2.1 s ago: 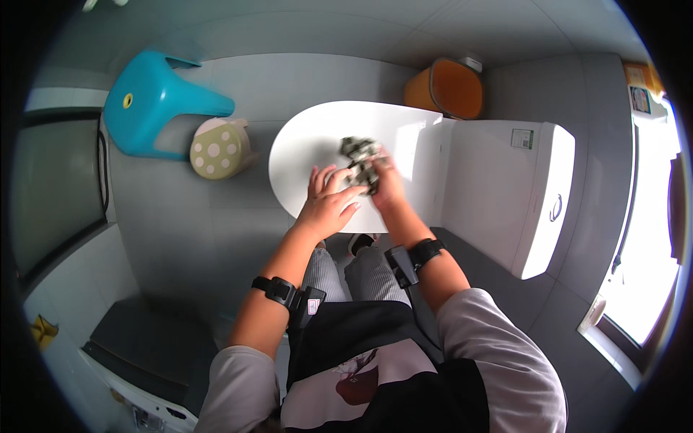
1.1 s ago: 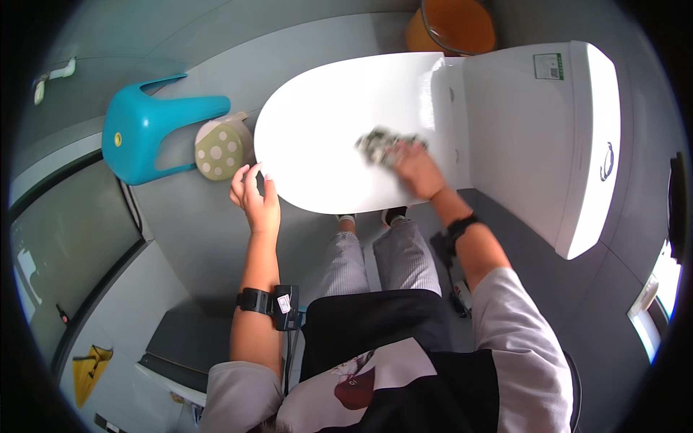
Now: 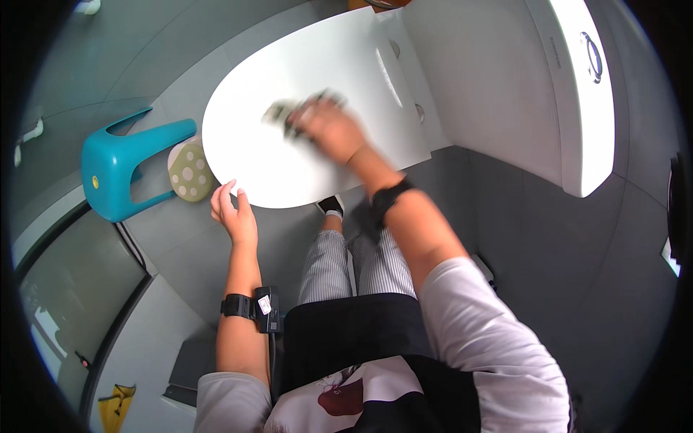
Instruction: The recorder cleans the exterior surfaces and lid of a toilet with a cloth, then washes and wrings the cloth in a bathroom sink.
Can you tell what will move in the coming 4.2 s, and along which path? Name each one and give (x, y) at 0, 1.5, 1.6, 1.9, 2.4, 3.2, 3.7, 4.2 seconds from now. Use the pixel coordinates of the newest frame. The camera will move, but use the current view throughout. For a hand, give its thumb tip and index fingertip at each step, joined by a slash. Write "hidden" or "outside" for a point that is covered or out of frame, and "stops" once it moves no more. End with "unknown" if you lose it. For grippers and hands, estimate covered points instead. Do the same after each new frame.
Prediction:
green and white checkered cloth: (298, 114) (505, 195) (541, 207) (584, 132) outside (567, 136) (553, 46) (551, 85)
left hand: (244, 189)/(238, 179) (279, 167)/(276, 154) (276, 177)/(273, 166) (246, 165)/(245, 162) (255, 249)/(253, 250) (528, 22)/outside (563, 50)/outside (550, 48)/outside
right hand: (310, 143)/(290, 135) (525, 205)/(529, 191) (555, 219)/(559, 204) (590, 143)/(595, 122) outside (580, 143)/(581, 122) (580, 59)/(569, 42) (566, 82)/(554, 69)

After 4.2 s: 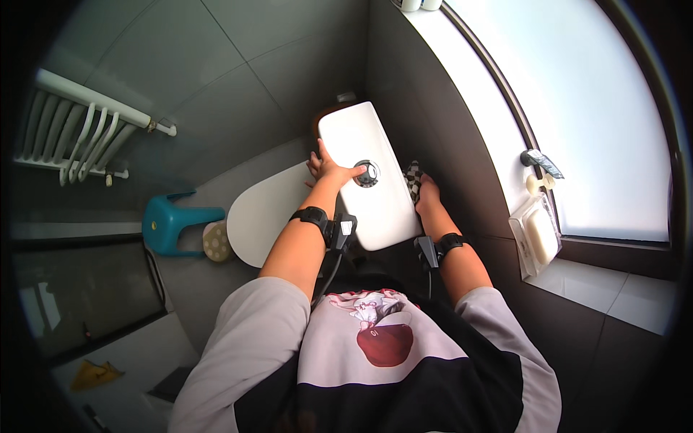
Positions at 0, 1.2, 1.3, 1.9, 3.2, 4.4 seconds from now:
green and white checkered cloth: (413, 181) (254, 171) (253, 171) (317, 282) hidden (358, 289)
white toilet lid: (267, 214) (267, 214) (267, 214) (289, 216) (329, 192) (328, 190)
left hand: (363, 168)/(316, 139) (368, 162)/(338, 151) (364, 160)/(338, 152) (254, 247)/(260, 247) (335, 226)/(336, 204) (218, 285)/(222, 284)
right hand: (423, 174)/(417, 168) (239, 146)/(251, 147) (238, 149)/(251, 149) (307, 274)/(308, 271) (326, 260)/(330, 258) (350, 281)/(354, 280)

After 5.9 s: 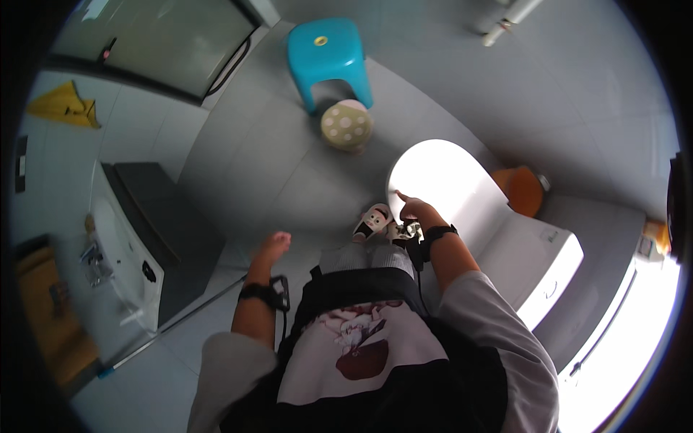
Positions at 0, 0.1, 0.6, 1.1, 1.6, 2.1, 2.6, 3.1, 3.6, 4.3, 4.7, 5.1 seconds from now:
green and white checkered cloth: (406, 231) (400, 223) (320, 195) (222, 161) (100, 244) (136, 258) (142, 245) (142, 249) (136, 251) (127, 254) (120, 250) (121, 258)
white toilet lid: (449, 193) (438, 204) stops
left hand: (283, 234)/(285, 233) (277, 265)/(279, 265) (315, 374)/(318, 370) (218, 310)/(217, 300) (107, 263)/(111, 258) (134, 275)/(137, 275) (143, 250)/(148, 258) (146, 256)/(151, 260) (145, 262)/(150, 263) (131, 256)/(126, 259) (122, 260)/(124, 264) (120, 271)/(123, 271)
right hand: (399, 219)/(389, 190) (392, 213)/(384, 188) (399, 193)/(404, 192) (213, 156)/(216, 160) (89, 235)/(92, 247) (124, 239)/(122, 242) (137, 246)/(135, 246) (133, 243)/(133, 242) (124, 242)/(125, 243) (123, 255)/(125, 256) (115, 253)/(117, 256) (114, 251)/(116, 253)

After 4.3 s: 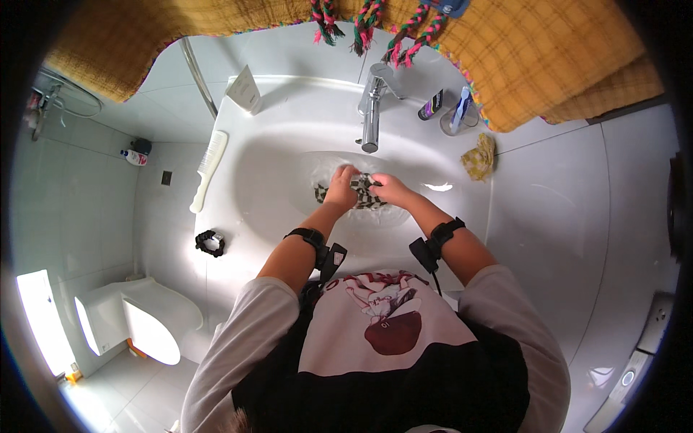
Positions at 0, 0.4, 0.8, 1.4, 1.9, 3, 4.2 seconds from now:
green and white checkered cloth: (363, 192) (367, 202) (357, 191) (350, 196) (346, 193) (317, 172) (346, 180)
left hand: (354, 192)/(365, 179) (354, 190)/(355, 178) (338, 179)/(339, 177) (328, 187)/(327, 171) (325, 201)/(325, 193) (301, 178)/(311, 169) (334, 174)/(350, 170)
right hand: (371, 185)/(369, 184) (377, 193)/(382, 181) (389, 187)/(393, 179) (379, 196)/(389, 187) (371, 206)/(373, 199) (319, 149)/(316, 150) (343, 175)/(342, 177)

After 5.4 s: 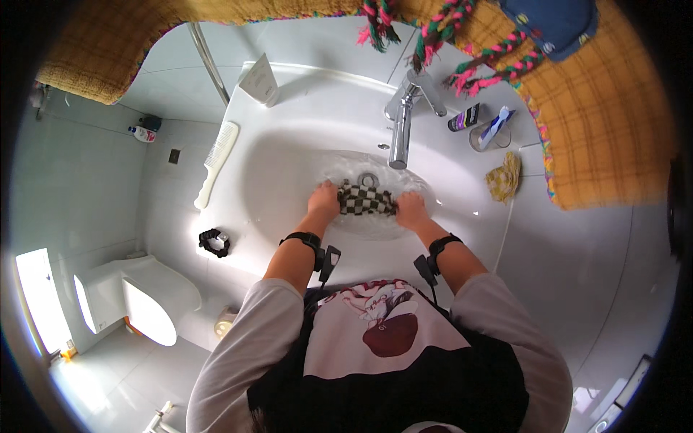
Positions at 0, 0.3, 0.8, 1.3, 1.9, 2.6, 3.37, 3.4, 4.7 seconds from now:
green and white checkered cloth: (366, 199) (369, 201) (368, 192) (368, 193) (362, 192) (356, 205) (344, 210) (344, 210) (350, 180)
left hand: (334, 193)/(333, 185) (336, 191)/(337, 184) (335, 183)/(326, 172) (336, 193)/(334, 187) (324, 192)/(323, 185) (346, 214)/(343, 209) (337, 202)/(335, 197) (339, 199)/(337, 194) (347, 166)/(359, 167)
right hand: (402, 202)/(405, 197) (404, 207)/(407, 199) (411, 186)/(412, 182) (410, 200)/(409, 196) (393, 205)/(394, 201) (381, 199)/(377, 179) (366, 208)/(355, 188) (365, 212)/(353, 188) (356, 170)/(357, 177)

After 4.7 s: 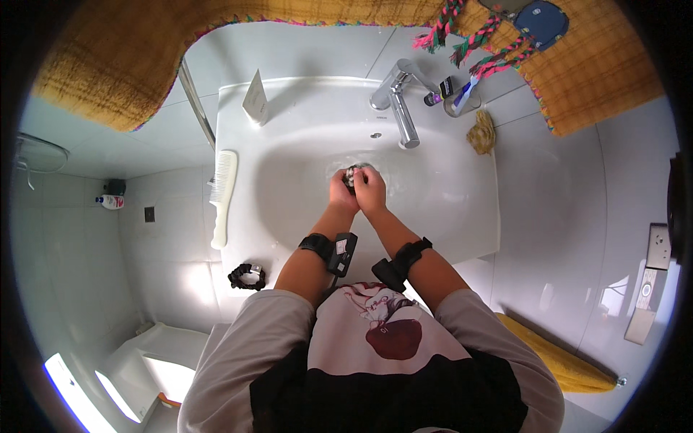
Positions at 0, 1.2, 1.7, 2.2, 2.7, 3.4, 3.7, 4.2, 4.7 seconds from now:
green and white checkered cloth: (351, 179) (348, 177) (359, 183) (357, 181) (366, 166) (366, 158) (359, 157) hidden hidden
left hand: (343, 168)/(354, 165) (352, 173)/(366, 171) (341, 158)/(356, 168) (342, 160)/(356, 162) (357, 151)/(360, 153) (370, 146)/(367, 148) (369, 145)/(365, 148) (377, 139)/(381, 138) (379, 137)/(377, 119)
right hand: (357, 167)/(357, 174) (352, 167)/(355, 175) (353, 173)/(354, 166) (361, 168)/(357, 164) (384, 155)/(367, 158) (394, 145)/(373, 139) (392, 142)/(365, 138) (396, 142)/(382, 128) (391, 143)/(382, 137)

